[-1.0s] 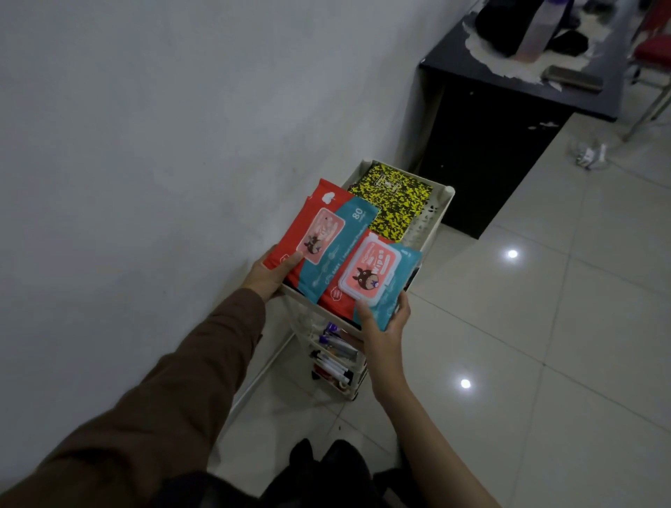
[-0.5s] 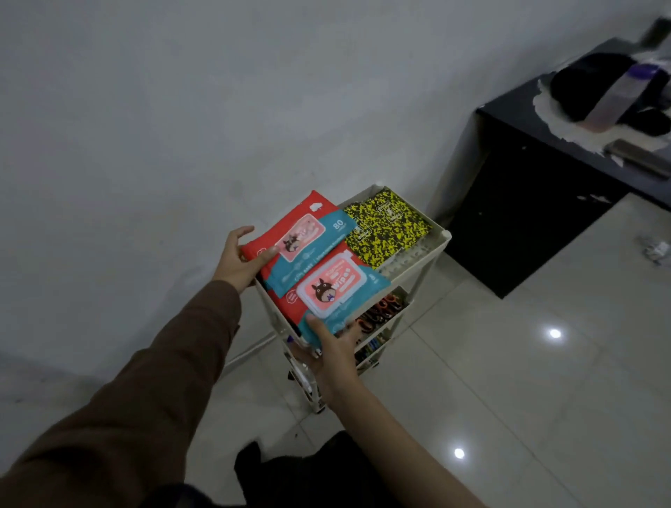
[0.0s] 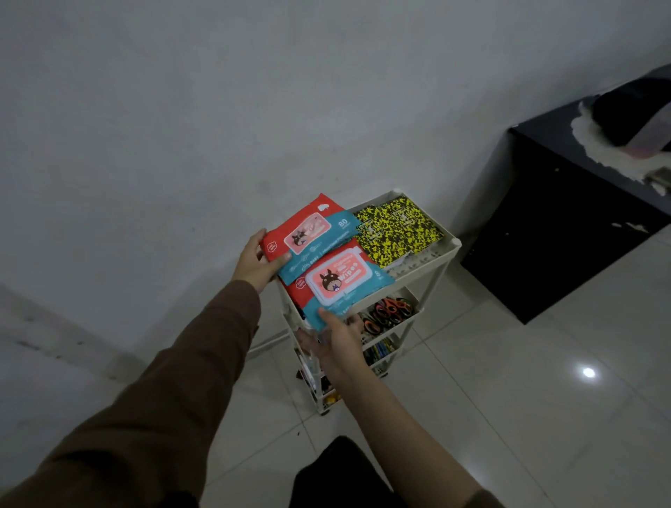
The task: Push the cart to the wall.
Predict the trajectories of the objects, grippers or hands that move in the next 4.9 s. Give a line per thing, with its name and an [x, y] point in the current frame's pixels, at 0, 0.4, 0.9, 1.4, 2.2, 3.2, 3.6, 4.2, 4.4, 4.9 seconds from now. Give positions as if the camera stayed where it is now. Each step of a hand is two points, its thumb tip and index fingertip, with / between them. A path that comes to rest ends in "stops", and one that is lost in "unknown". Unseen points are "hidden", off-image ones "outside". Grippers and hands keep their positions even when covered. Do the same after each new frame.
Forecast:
white tiered rolling cart: [359, 302] [359, 301] [359, 297] [373, 289] [396, 287] [385, 295] [377, 295] [377, 287] [375, 284] [373, 277]
left hand: [291, 253]/[266, 233] [286, 244]/[268, 226] [280, 238]/[255, 239] [290, 254]/[267, 263] [326, 274]/[308, 266] [323, 285]/[286, 273] [312, 291]/[280, 292] [308, 278]/[294, 279] [308, 284]/[294, 283] [317, 289]/[300, 289]
right hand: [314, 310]/[336, 304] [315, 307]/[334, 309] [326, 292]/[333, 296] [358, 285]/[356, 289] [440, 230]/[433, 224] [434, 238]/[441, 235] [427, 246]/[427, 241] [426, 238]/[433, 230] [421, 234]/[420, 226] [415, 222]/[411, 214]

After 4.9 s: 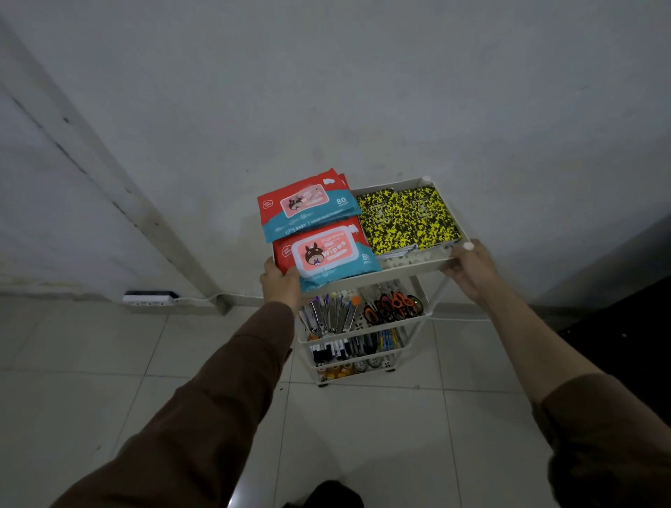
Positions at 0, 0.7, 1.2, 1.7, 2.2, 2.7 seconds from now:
white tiered rolling cart: [363, 286] [383, 276] [383, 274] [384, 272] stops
left hand: [295, 266]/[285, 260] [319, 243]/[315, 236] [321, 231]/[316, 226] [323, 221]/[313, 225] [319, 218]/[314, 220] [326, 215]/[317, 219]
right hand: [448, 254]/[447, 243] [470, 256]/[473, 246] [467, 252]/[472, 251] [471, 242]/[482, 241] [477, 236]/[492, 231] [478, 235]/[495, 227]

